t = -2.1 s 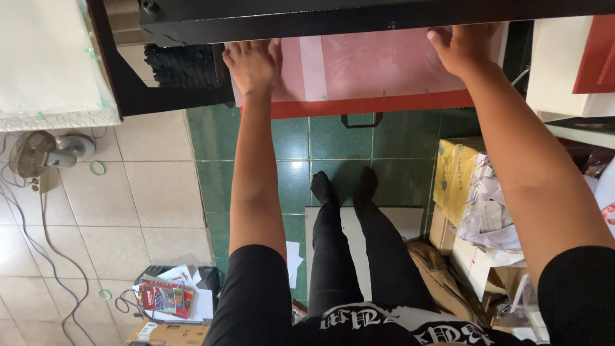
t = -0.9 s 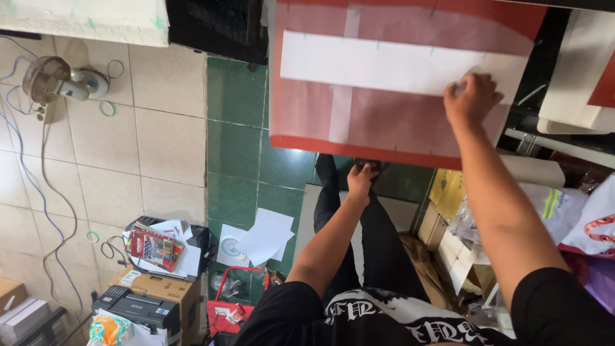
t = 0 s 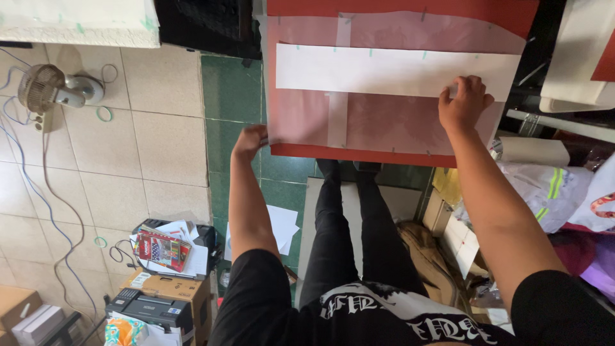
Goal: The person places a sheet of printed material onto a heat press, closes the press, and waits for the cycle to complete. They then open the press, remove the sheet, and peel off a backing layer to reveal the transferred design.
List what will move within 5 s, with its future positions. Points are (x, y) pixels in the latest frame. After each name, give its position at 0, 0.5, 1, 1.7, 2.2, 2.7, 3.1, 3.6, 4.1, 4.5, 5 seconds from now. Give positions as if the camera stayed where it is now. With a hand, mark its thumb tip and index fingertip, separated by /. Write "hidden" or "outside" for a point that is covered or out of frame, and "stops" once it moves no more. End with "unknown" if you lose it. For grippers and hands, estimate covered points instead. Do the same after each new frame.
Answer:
red sliding heat press tray: (392, 79) (392, 79) (392, 79) (392, 79) (392, 79) (389, 83) (393, 70) (418, 42) (430, 29) (517, 31) (517, 31)
white transfer paper strip: (394, 71) (397, 73) (402, 70) (414, 68) (412, 69) (401, 65) (401, 65) (401, 65) hidden hidden hidden
left hand: (265, 128)/(272, 127) (236, 134)/(241, 127) (428, 97)/(427, 93) (431, 96)/(427, 87) (430, 99)/(430, 85) (385, 173)/(383, 173) (376, 162)/(376, 160) (387, 118)/(387, 118) (383, 94)/(385, 93) (417, 94)/(404, 91) unknown
right hand: (448, 94)/(454, 86) (444, 94)/(453, 84) (436, 96)/(453, 81) (526, 74)/(526, 68) (519, 83)/(523, 74) (425, 173)/(426, 168) (406, 157)/(404, 153) (399, 165)/(397, 159) (406, 159)/(405, 153) (412, 153)/(411, 146) unknown

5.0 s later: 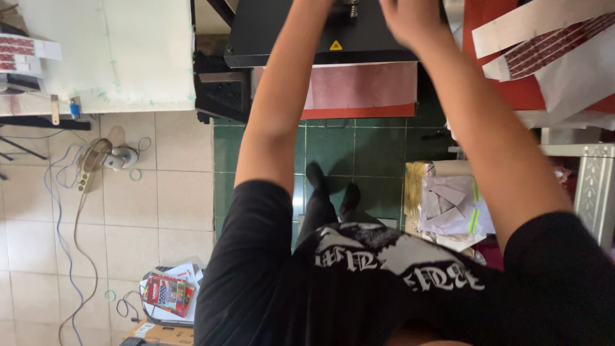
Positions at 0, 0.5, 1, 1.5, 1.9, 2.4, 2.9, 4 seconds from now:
black heat press lid with lever: (288, 68) (336, 50) (335, 65) (332, 66) (333, 59) (336, 81) stops

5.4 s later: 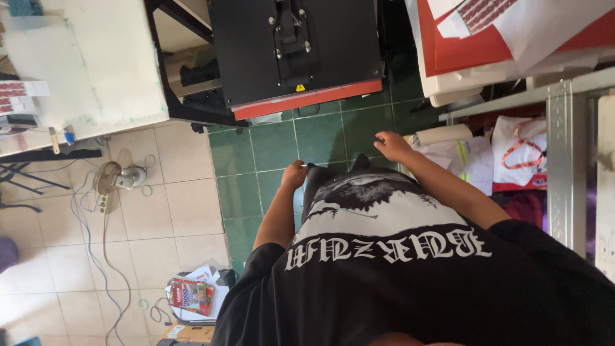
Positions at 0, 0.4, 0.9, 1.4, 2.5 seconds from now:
left hand: (308, 166)/(304, 160) (308, 158)/(305, 153) (292, 161)/(288, 155) (284, 155)/(279, 149) (274, 165)/(270, 159)

